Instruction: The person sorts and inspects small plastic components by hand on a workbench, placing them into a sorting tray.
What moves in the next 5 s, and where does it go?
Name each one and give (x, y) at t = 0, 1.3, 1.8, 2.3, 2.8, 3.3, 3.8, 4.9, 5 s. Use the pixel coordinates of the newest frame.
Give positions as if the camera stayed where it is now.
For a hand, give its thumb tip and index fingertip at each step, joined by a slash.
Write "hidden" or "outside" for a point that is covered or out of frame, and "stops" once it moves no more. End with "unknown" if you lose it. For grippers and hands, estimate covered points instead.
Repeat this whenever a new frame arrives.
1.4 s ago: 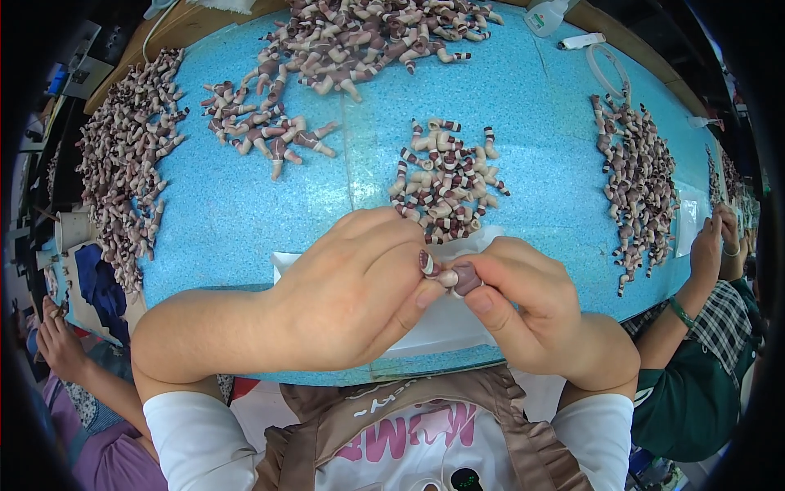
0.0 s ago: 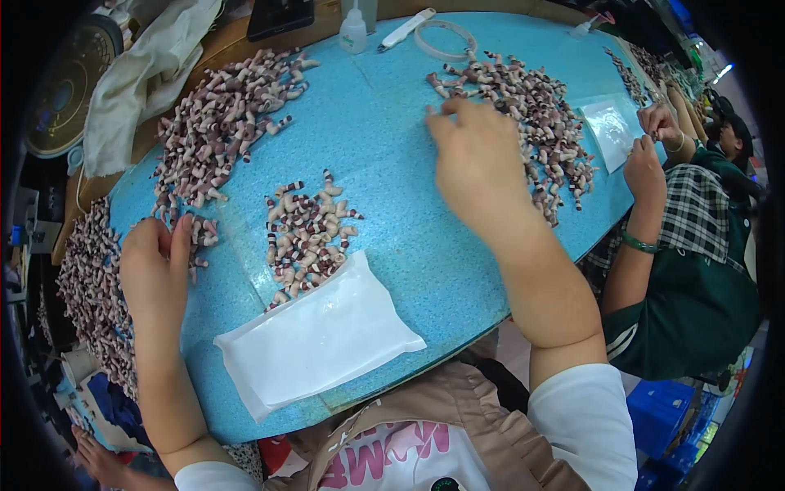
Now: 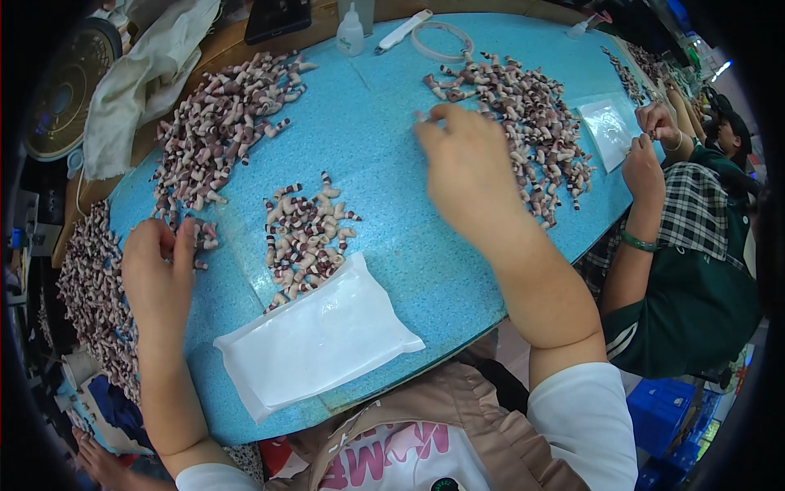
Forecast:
small mauve doll figure: (423, 119) (402, 156) (400, 161) (387, 168) (376, 169) (375, 172) (379, 171) (376, 87) (376, 87)
left hand: (187, 229)/(170, 252) (270, 269)/(267, 254) (243, 265)/(247, 247) (223, 243)/(223, 233) (216, 241)/(216, 235) (215, 241)/(215, 234) (217, 241)/(216, 233) (227, 243)/(224, 233) (227, 244)/(224, 236)
right hand: (439, 143)/(431, 125) (414, 169)/(426, 154) (414, 177)/(422, 164) (394, 188)/(410, 177) (397, 188)/(403, 183) (387, 192)/(400, 184) (399, 191)/(407, 182) (441, 136)/(438, 129) (434, 138)/(434, 133)

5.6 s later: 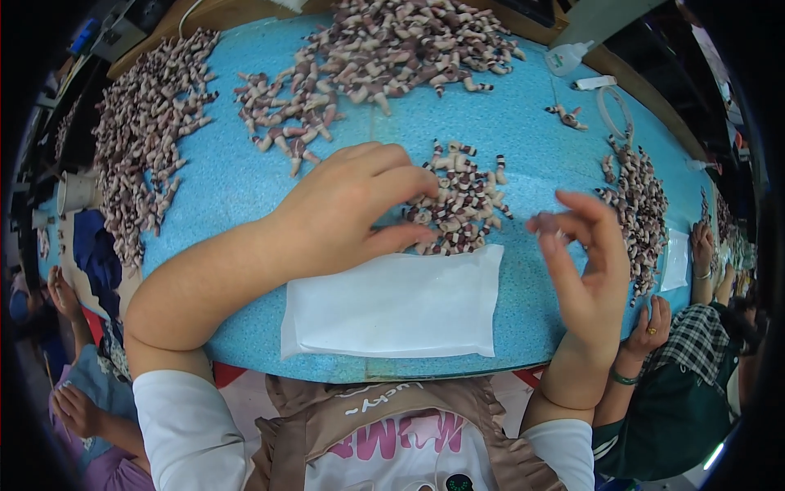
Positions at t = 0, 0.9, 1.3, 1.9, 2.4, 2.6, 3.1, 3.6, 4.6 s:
mauve doll torso: (546, 225) (432, 316) (456, 312) (494, 290) (486, 261) (480, 261) (468, 270) (464, 289) (391, 260)
striped doll leg: hidden hidden hidden (426, 207) (440, 241) (441, 245) (445, 253) (444, 282) hidden
left hand: (412, 220)/(419, 194) (409, 175)/(427, 166) (394, 180)/(417, 161) (422, 210)/(445, 202) (433, 247)/(448, 242) (433, 254)/(448, 245) (438, 269)/(443, 247) (436, 300)/(429, 275) (394, 256)/(377, 241)
right hand: (542, 240)/(552, 208) (447, 331)/(438, 314) (466, 328)/(463, 303) (509, 304)/(498, 275) (500, 284)/(496, 250) (495, 285)/(489, 251) (468, 295)/(477, 268) (461, 311)/(459, 278) (440, 305)/(452, 264)

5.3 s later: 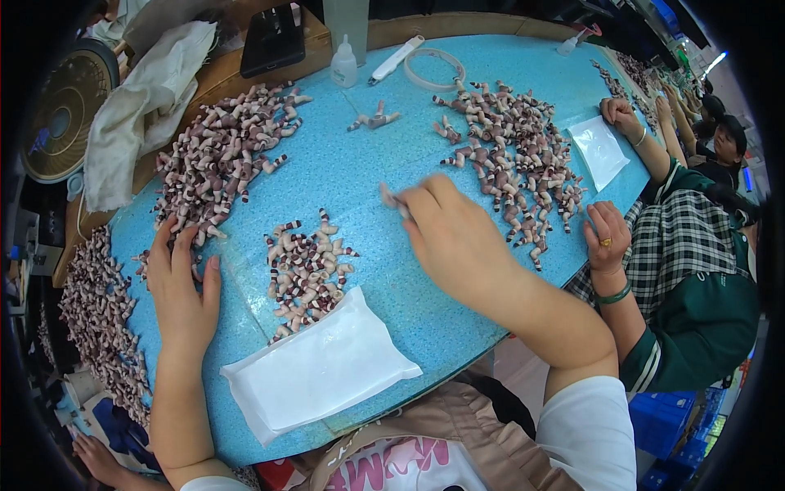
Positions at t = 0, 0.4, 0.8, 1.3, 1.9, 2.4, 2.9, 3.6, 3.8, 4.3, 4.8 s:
small mauve doll figure: (394, 200) (321, 153) stops
mauve doll torso: hidden hidden (392, 206) (360, 234) (364, 225) (335, 311) (334, 357) (336, 333) (333, 334) (324, 344) (325, 354)
striped doll leg: hidden hidden hidden hidden hidden hidden hidden (302, 345) (289, 352) (296, 349) (308, 362)
left hand: (204, 260)/(189, 227) (206, 263)/(190, 228) (262, 295)/(267, 261) (265, 291)/(273, 249) (263, 297)/(265, 277) (266, 292)/(272, 269) (274, 294)/(269, 280) (310, 369)/(310, 346) (299, 367)/(303, 347) (305, 366)/(298, 346) (315, 380)/(303, 360)
right hand: (411, 226)/(406, 190) (447, 144)/(440, 121) (398, 218)/(384, 197) (347, 250)/(345, 230) (359, 250)/(344, 213) (352, 322)/(335, 300) (358, 358)/(334, 359) (354, 343)/(338, 323) (349, 344)/(337, 321) (345, 353)/(327, 340) (331, 372)/(310, 340)

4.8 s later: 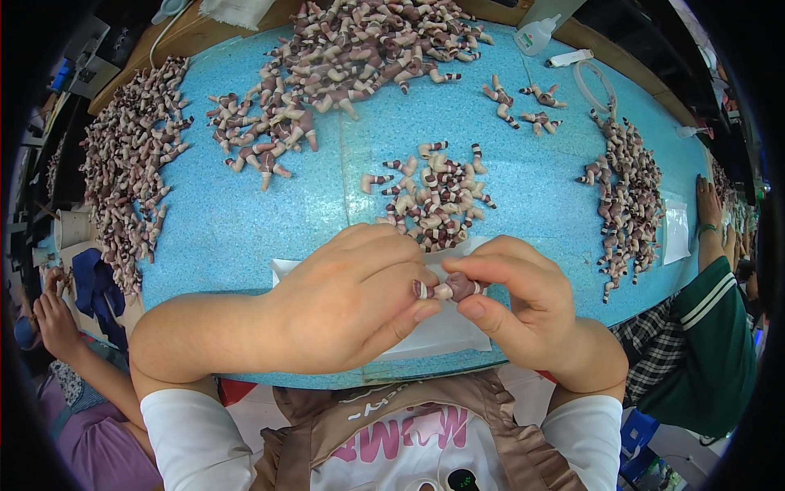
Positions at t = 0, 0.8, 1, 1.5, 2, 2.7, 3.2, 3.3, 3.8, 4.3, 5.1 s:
mauve doll torso: (460, 287) (465, 307) (442, 305) hidden hidden hidden hidden hidden hidden hidden hidden
left hand: (428, 314)/(425, 286) (439, 324)/(413, 316) (428, 315)/(403, 310) (306, 122)/(287, 116) (323, 110)/(316, 73) (599, 155)/(591, 174) (596, 198)/(577, 199) (597, 206)/(572, 216) (581, 183)/(576, 177) (580, 200)/(586, 185) (579, 188)/(614, 162)
right hand: (456, 311)/(449, 266) (452, 336)/(459, 311) (443, 330)/(448, 307) (496, 259)/(515, 213) (577, 277)/(599, 241) (545, 205)/(542, 196) (576, 252)/(538, 262) (586, 264)/(589, 247) (563, 278)/(584, 247) (577, 290)/(583, 247) (575, 292)/(577, 254)

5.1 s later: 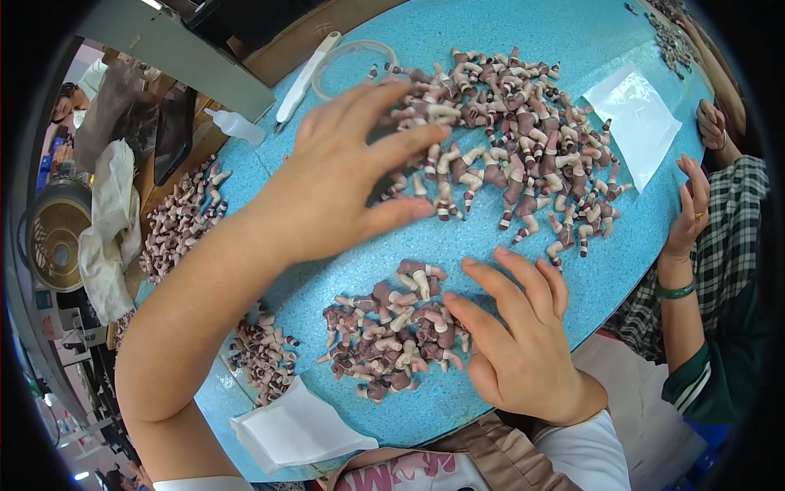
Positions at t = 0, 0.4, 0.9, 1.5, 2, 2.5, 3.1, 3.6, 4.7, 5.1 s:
white tape roll: (353, 70) (353, 70) (353, 70) (353, 70) (353, 70) (353, 70) (352, 69) outside (94, 344) (89, 305)
left hand: (418, 217)/(443, 137) (373, 220)/(401, 146) (381, 247)/(415, 191) (411, 133)/(418, 106) (331, 123)/(321, 116) (351, 156)/(375, 103) (336, 101)/(341, 85) (252, 55)/(252, 24) (110, 343)/(106, 339) (105, 306)/(103, 302)
right hand: (490, 343)/(461, 303) (493, 348)/(463, 310) (486, 353)/(463, 315) (494, 355)/(467, 322) (493, 354)/(469, 323) (491, 353)/(472, 321) (490, 348)/(472, 316) (475, 336)/(459, 301) (495, 283)/(492, 250) (500, 297)/(499, 264)

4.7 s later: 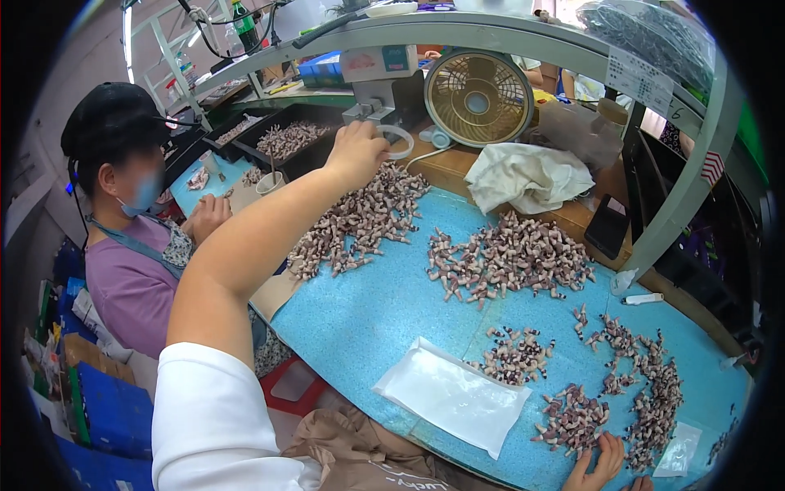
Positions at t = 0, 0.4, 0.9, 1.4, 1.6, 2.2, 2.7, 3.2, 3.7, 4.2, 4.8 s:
white tape roll: (392, 142) (402, 123) (420, 131) (568, 225) (568, 225) hidden hidden hidden hidden hidden hidden
left hand: (382, 157)/(383, 151) (395, 139)/(394, 133) (399, 144)/(398, 138) (580, 351)/(601, 352) (588, 381)/(613, 386) (636, 423)/(663, 430) (621, 430)/(653, 415) (630, 384)/(654, 363) (641, 415)/(656, 428) (655, 358)/(662, 355) (625, 337)/(648, 323)
right hand: (587, 448)/(601, 435) (584, 455)/(597, 443) (576, 459)/(593, 445) (574, 461)/(588, 446) (576, 463)/(588, 449) (583, 455)/(594, 448) (578, 461)/(593, 451) stops

